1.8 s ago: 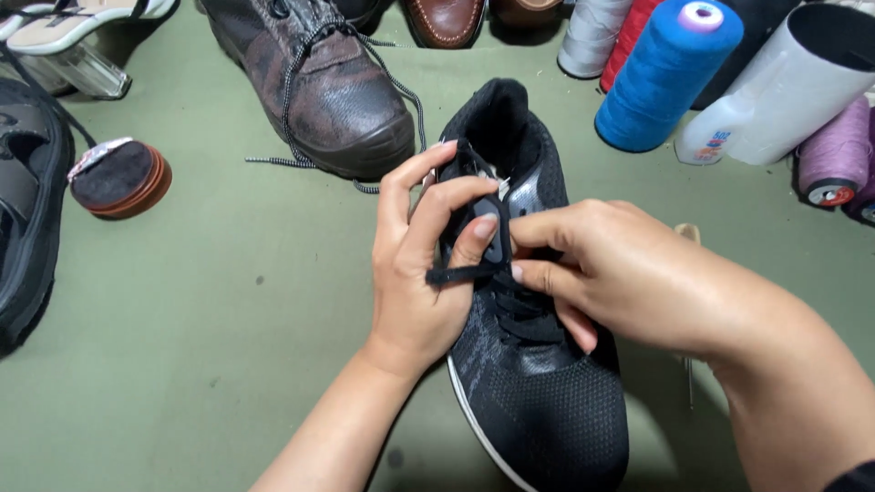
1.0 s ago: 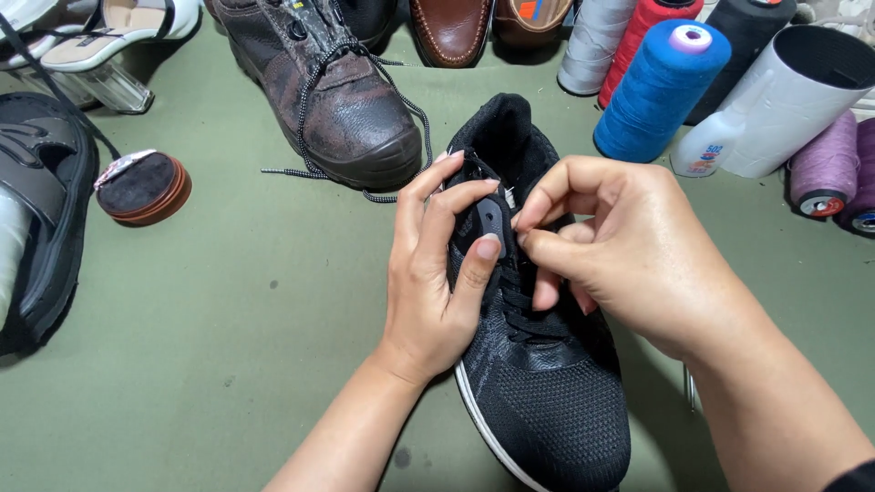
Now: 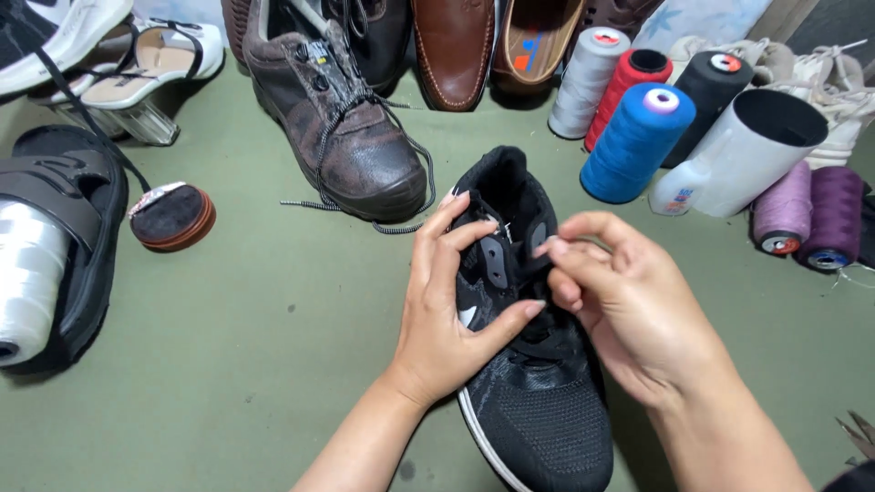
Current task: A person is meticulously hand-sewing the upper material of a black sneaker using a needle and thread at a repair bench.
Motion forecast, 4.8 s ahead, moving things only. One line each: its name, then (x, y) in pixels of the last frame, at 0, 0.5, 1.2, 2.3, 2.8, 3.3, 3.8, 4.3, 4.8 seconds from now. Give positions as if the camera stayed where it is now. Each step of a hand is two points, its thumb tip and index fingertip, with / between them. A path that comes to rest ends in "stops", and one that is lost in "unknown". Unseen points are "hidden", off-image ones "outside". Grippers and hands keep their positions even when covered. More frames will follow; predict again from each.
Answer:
left hand: (532, 301)/(491, 230) (520, 287)/(522, 265) (534, 290)/(525, 267) (542, 248)/(537, 217) (522, 257)/(556, 199) (535, 250)/(549, 195) (509, 246)/(512, 238) (550, 248)/(524, 265) (541, 265)/(524, 242)
right hand: (551, 252)/(559, 238) (563, 289)/(545, 254) (588, 257)/(580, 236) (534, 294)/(548, 282) (574, 259)/(569, 254) (552, 284)/(548, 255) (565, 293)/(538, 260) (548, 289)/(562, 228) (556, 275)/(551, 276)

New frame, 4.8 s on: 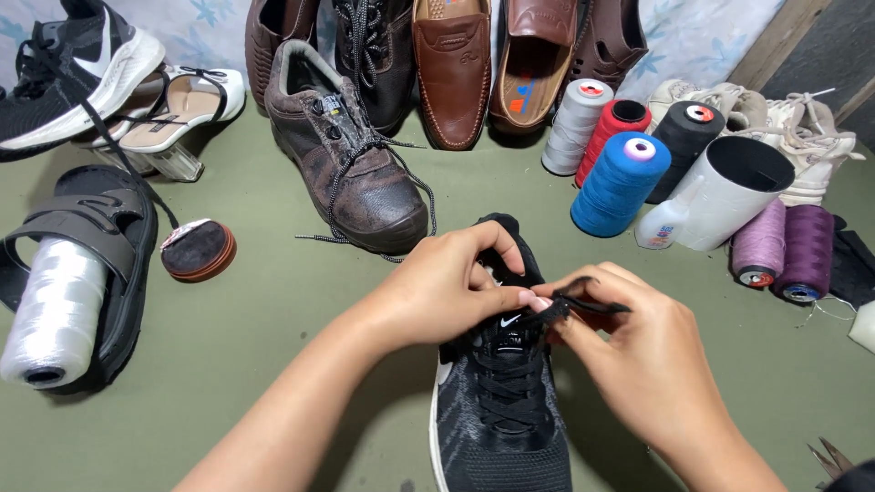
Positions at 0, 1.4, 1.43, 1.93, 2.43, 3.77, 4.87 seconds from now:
black knit sneaker with white sole: (503, 366) (509, 368) (509, 369) (495, 361) (492, 369) (487, 358) (497, 419)
left hand: (527, 301)/(513, 279) (533, 323)/(540, 259) (535, 322)/(540, 257) (478, 306)/(500, 293) (506, 369)/(495, 334) unknown
right hand: (540, 310)/(536, 311) (438, 484)/(420, 456) (430, 491)/(421, 455) (611, 384)/(620, 364) (527, 348)/(569, 317) (516, 468)/(530, 411) outside/(527, 423)

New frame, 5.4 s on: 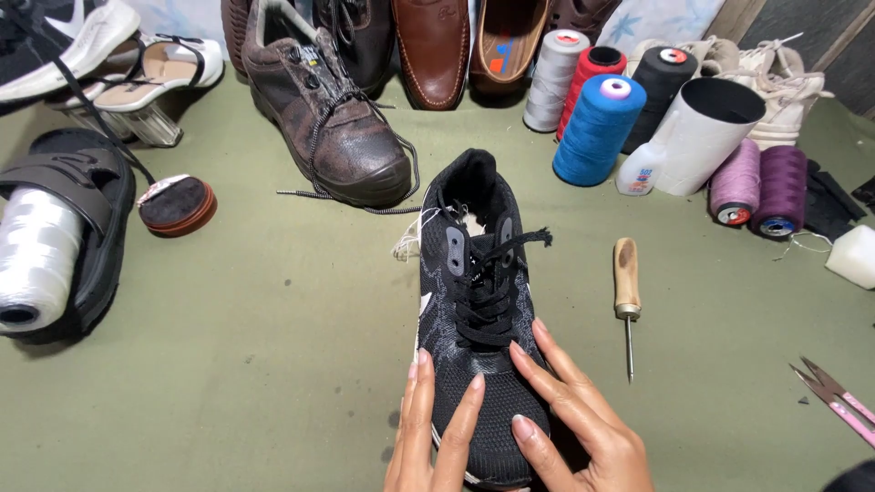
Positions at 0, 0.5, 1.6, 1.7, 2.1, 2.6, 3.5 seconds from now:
black knit sneaker with white sole: (480, 317) (481, 325) (490, 289) stops
left hand: (503, 433)/(482, 375) (518, 461)/(420, 351) (524, 448)/(522, 351) (532, 464)/(545, 379) (332, 401)/(317, 341) (328, 409)/(310, 365) (409, 401)/(397, 346)
right hand: (516, 419)/(512, 352) (526, 403)/(557, 319) (585, 332)/(589, 283) (585, 332)/(589, 283) (624, 309)/(650, 249) (643, 306)/(651, 257) (653, 341)/(622, 321)

